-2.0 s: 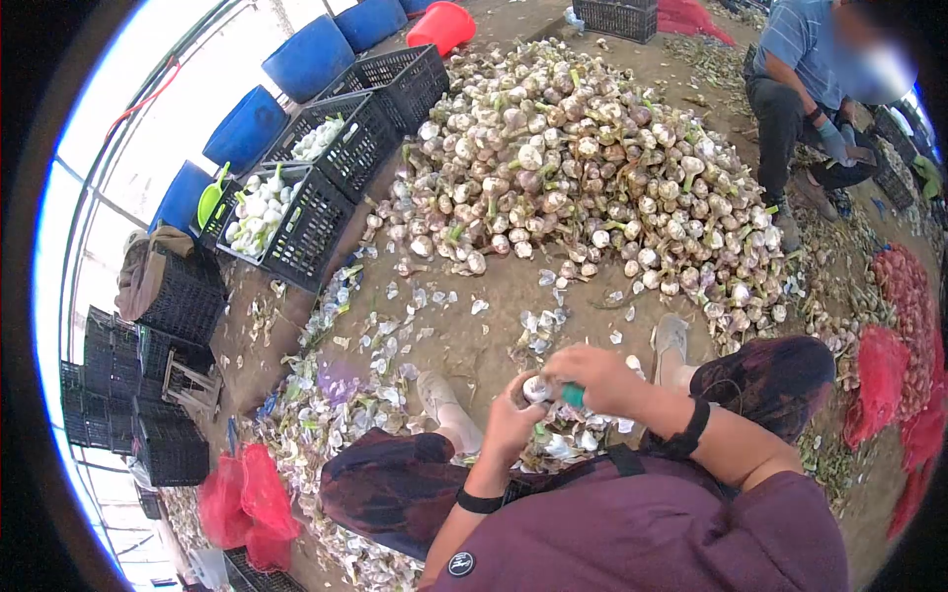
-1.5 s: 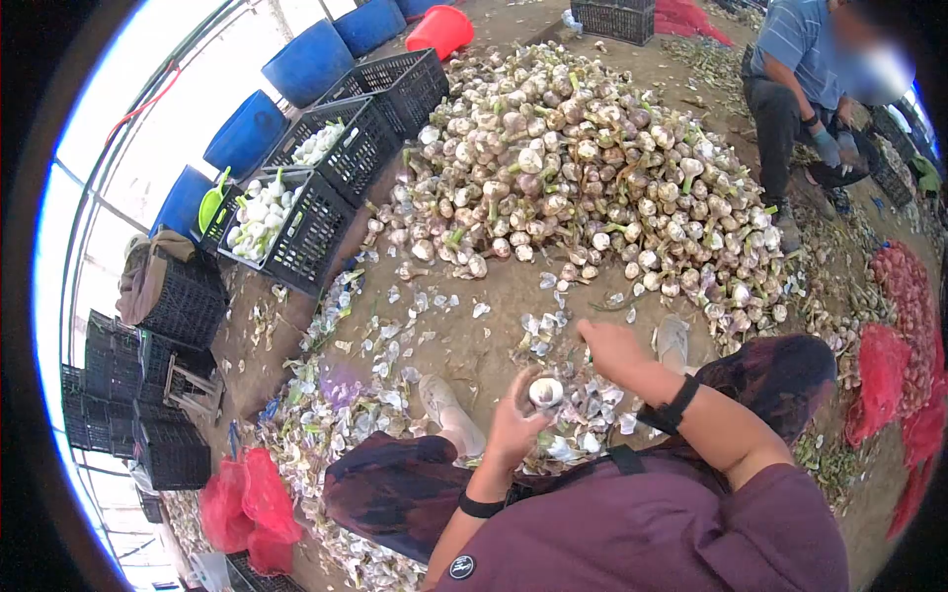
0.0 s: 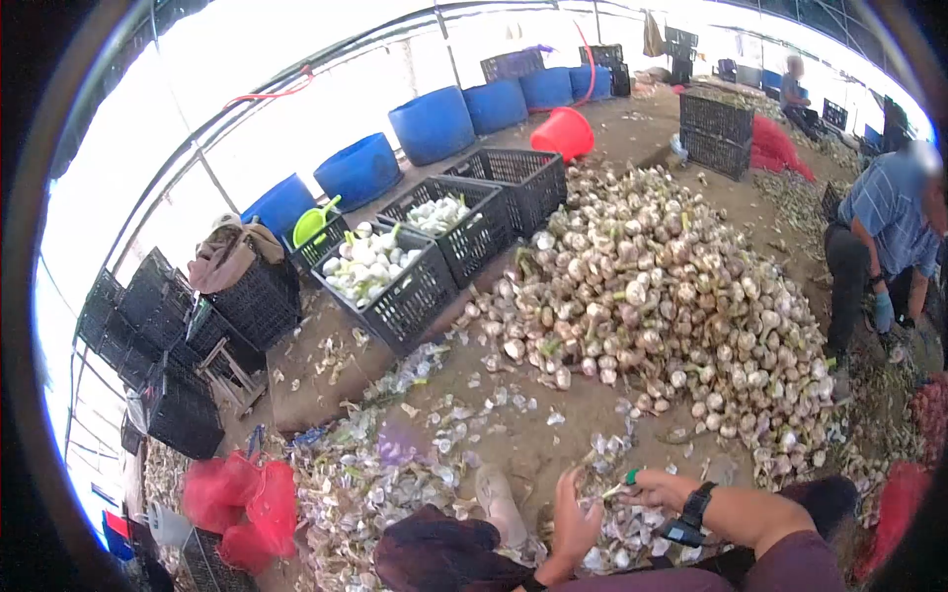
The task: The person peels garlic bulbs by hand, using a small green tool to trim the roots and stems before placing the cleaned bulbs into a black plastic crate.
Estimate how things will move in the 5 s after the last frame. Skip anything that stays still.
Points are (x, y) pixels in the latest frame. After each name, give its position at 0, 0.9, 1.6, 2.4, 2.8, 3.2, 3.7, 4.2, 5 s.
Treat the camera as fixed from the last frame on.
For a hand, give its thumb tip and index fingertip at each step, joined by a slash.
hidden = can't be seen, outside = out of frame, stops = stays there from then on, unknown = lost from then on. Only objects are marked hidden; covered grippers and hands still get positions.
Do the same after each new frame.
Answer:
small green trimming tool: (631, 477) (716, 428) (655, 467) (651, 496) (662, 499) (659, 496) (694, 472) (637, 504) (630, 506)
garlic bulb: hidden (730, 420) (624, 471) (620, 491) (629, 494) (623, 496) (617, 499) (603, 493) (619, 505)
left hand: (599, 502)/(579, 471) (620, 479)/(608, 460) (629, 486)/(613, 463) (618, 503)/(612, 476) (606, 489)/(631, 483) (604, 483)/(623, 485) (604, 493)/(624, 484) (594, 488)/(606, 480) (622, 514)/(614, 490)
right hand: (612, 469)/(608, 470) (717, 429)/(733, 413) (640, 459)/(636, 462) (633, 492)/(631, 477) (643, 496)/(642, 486) (639, 496)/(637, 494) (680, 465)/(667, 457) (632, 495)/(628, 479) (662, 480)/(659, 475)

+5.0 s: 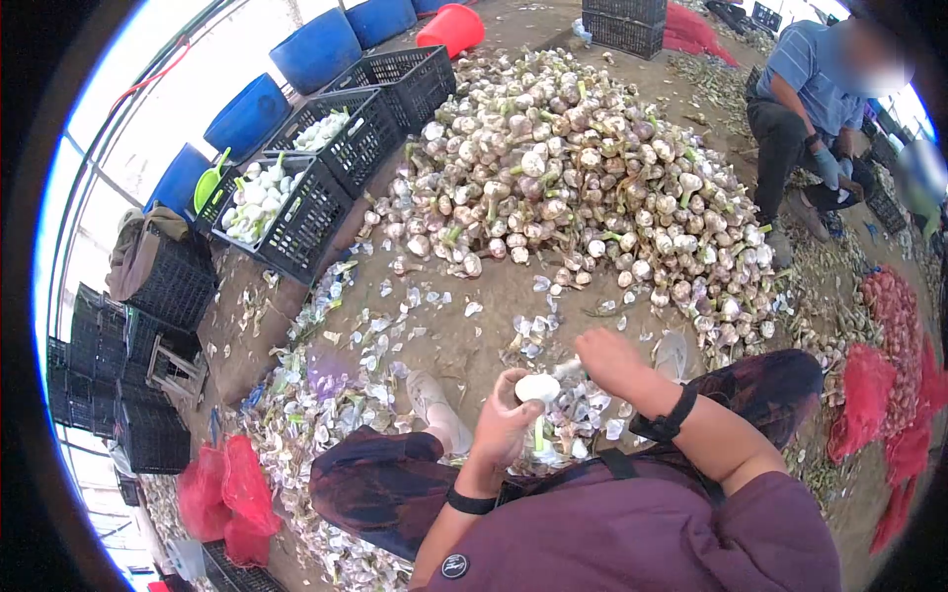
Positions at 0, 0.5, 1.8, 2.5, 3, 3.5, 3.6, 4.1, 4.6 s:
small green trimming tool: (551, 389) (551, 391) (664, 253) (539, 367) (540, 378) (547, 382) (551, 378) (603, 304) (526, 387)
garlic bulb: hidden hidden (680, 241) (508, 366) (502, 374) (510, 377) (508, 377) (510, 386) (491, 380)
left hand: (542, 399)/(529, 373) (531, 395)/(513, 365) (557, 355)/(545, 342) (528, 382)/(494, 351) (508, 388)/(494, 363) (502, 376)/(518, 363) (503, 378)/(517, 364) (493, 396)/(503, 366) (482, 380)/(496, 366)
right hand: (587, 356)/(582, 351) (530, 390)/(523, 367) (674, 256)/(675, 240) (518, 360)/(518, 358) (522, 368)/(524, 358) (532, 372)/(530, 358) (533, 372)/(529, 361) (578, 305)/(573, 296) (522, 378)/(512, 369)

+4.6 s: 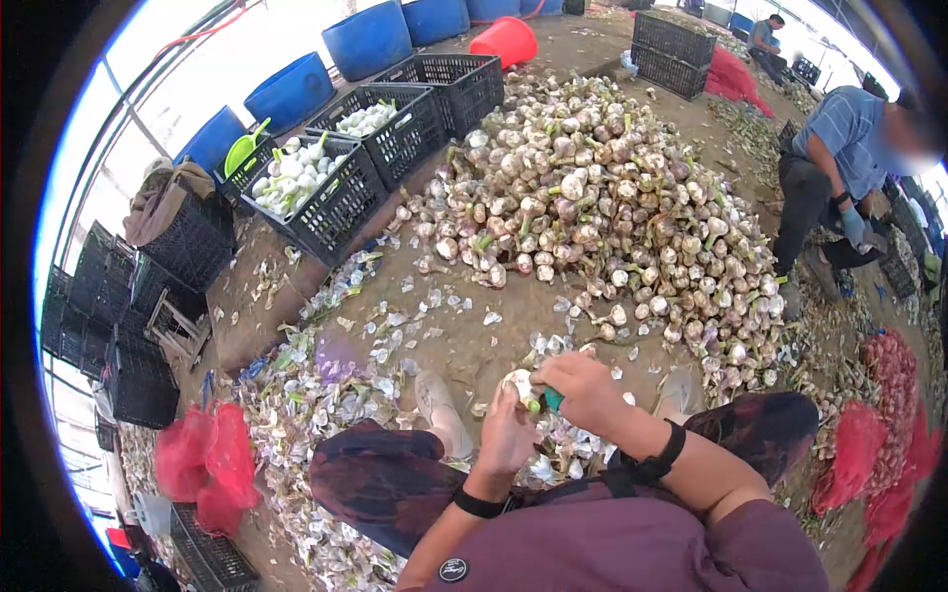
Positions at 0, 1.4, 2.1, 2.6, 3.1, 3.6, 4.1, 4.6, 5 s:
small green trimming tool: (552, 397) (554, 405) (572, 398) (582, 394) (562, 349) (509, 347) (580, 359) (578, 391) (583, 380)
garlic bulb: (518, 386) (526, 398) (539, 394) (539, 387) (552, 377) hidden hidden hidden hidden
garlic bulb: (588, 351) (588, 351) (588, 351) (588, 351) (588, 351) (588, 351) (590, 345) (551, 368) (545, 375)
left hand: (509, 385)/(524, 373) (538, 413)/(525, 381) (538, 416)/(525, 377) (534, 408)/(520, 375) (529, 390)/(501, 370) (510, 390)/(486, 373) (540, 378)/(524, 363) (558, 372)/(549, 356) (558, 390)/(539, 355)
right hand: (549, 387)/(542, 378) (555, 395)/(550, 384) (593, 389)/(589, 382) (574, 384)/(567, 368) (541, 371)/(538, 365) (510, 345)/(503, 336) (586, 356)/(588, 343) (574, 380)/(567, 349) (563, 368)/(562, 370)

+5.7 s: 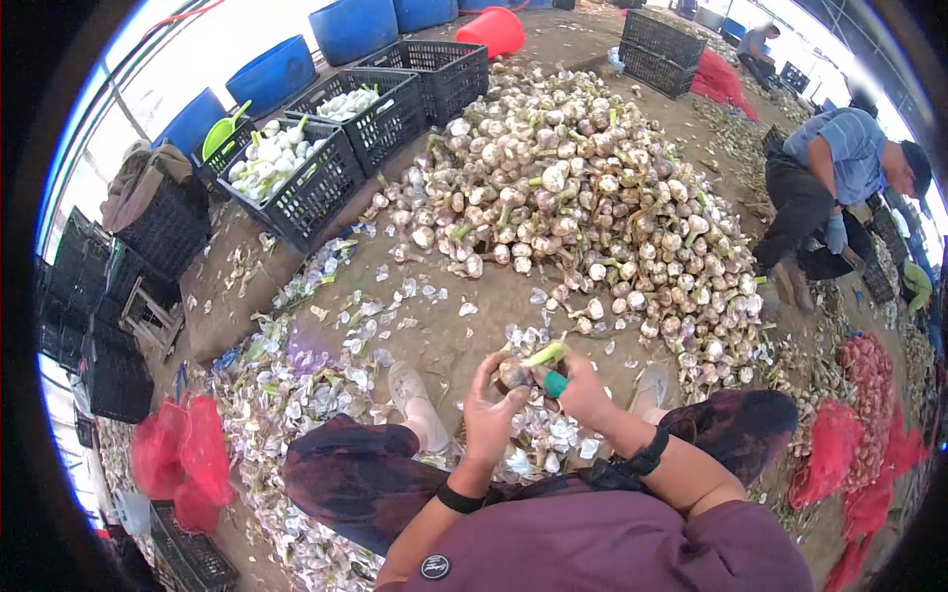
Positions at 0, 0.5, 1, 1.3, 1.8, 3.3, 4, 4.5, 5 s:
small green trimming tool: (554, 383) (550, 376) (569, 378) (571, 382) (575, 410) (554, 393) (568, 390) (547, 391) (548, 380)
garlic bulb: (514, 371) (519, 374) (535, 378) (533, 382) (515, 385) (510, 388) (514, 397) stops
left hand: (524, 387)/(505, 355) (532, 389)/(512, 358) (514, 370)/(534, 360) (518, 381)/(530, 364) (489, 378)/(508, 370) (522, 396)/(517, 369) (527, 421)/(513, 370) (519, 412)/(495, 364) (522, 396)/(478, 361)
right hand: (535, 370)/(533, 361) (533, 367)/(538, 358) (553, 371)/(550, 349) (555, 372)/(549, 357) (563, 380)/(558, 353) (545, 387)/(536, 372) (570, 378)/(559, 361) (550, 388)/(539, 372) (533, 376)/(524, 377)

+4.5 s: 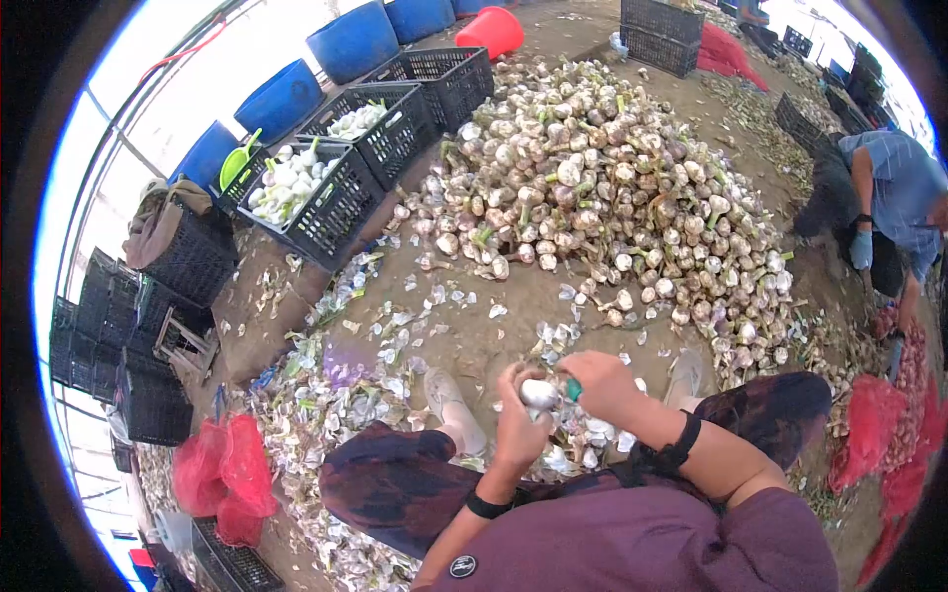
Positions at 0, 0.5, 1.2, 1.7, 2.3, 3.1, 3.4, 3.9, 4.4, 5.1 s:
small green trimming tool: (573, 389) (578, 377) hidden hidden (583, 378) (577, 385) (589, 390) (588, 384) (576, 391) (608, 385)
garlic bulb: (615, 317) (615, 317) (615, 317) (604, 329) (544, 364) (542, 386) (548, 387) (544, 381) (544, 378) (560, 389)
left hand: (547, 411)/(520, 365) (549, 396)/(504, 363) (522, 384)/(491, 362) (548, 376)/(530, 358) (547, 378)/(533, 355) (553, 400)/(540, 371) (548, 394)/(553, 372) (553, 393)/(533, 369) (543, 388)/(536, 370) (551, 397)/(553, 368)
right hand: (577, 385)/(564, 370) (562, 374)/(554, 375) (561, 398)/(550, 395) (597, 334)/(593, 325) (563, 369)/(558, 349) (554, 379)/(563, 375) (564, 385)/(566, 376) (565, 376)/(564, 368) (575, 378)/(575, 360) (587, 384)/(574, 383)

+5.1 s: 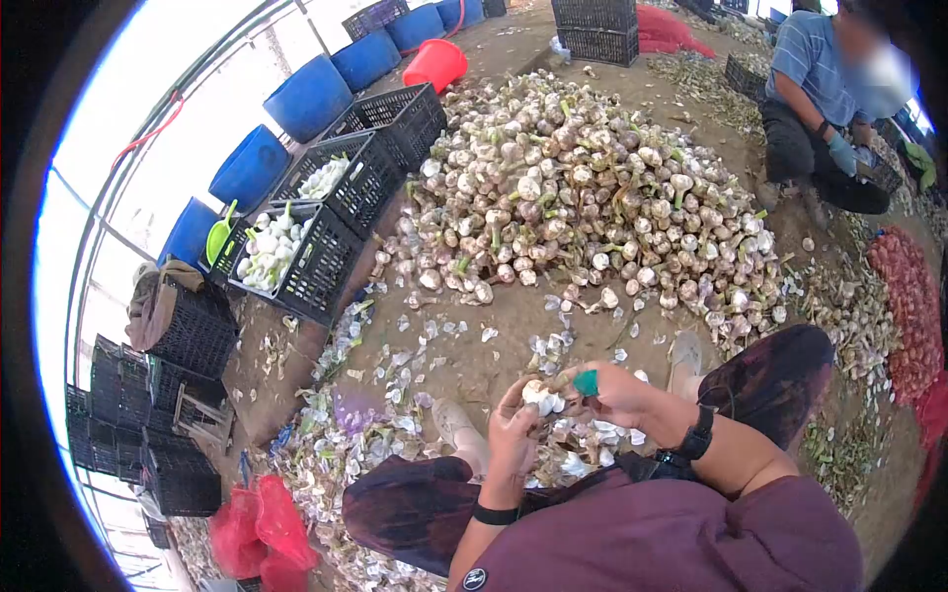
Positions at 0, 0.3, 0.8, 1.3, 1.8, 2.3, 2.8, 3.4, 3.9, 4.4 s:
small green trimming tool: (585, 383) (591, 381) (687, 276) (550, 403) (547, 404) (554, 395) (554, 407) (553, 406) (567, 382) (562, 381)
garlic bulb: (539, 395) (525, 397) (507, 396) (502, 388) (503, 391) (531, 386) (535, 382) (522, 388) (522, 391) (532, 395)
left hand: (534, 405)/(532, 377) (532, 410)/(537, 381) (519, 415)/(527, 389) (515, 410)/(515, 383) (515, 409)/(507, 390) (530, 409)/(518, 388) (516, 401)/(518, 386) (516, 404)/(516, 391) (502, 400)/(516, 388) (527, 407)/(526, 384)
right hand: (564, 386)/(552, 387) (567, 387)/(554, 388) (655, 286)/(628, 276) (547, 397)/(533, 382) (545, 398)/(534, 389) (554, 392)/(545, 377) (553, 399)/(542, 386) (552, 399)/(540, 388) (558, 378)/(548, 359) (555, 381)/(545, 370)

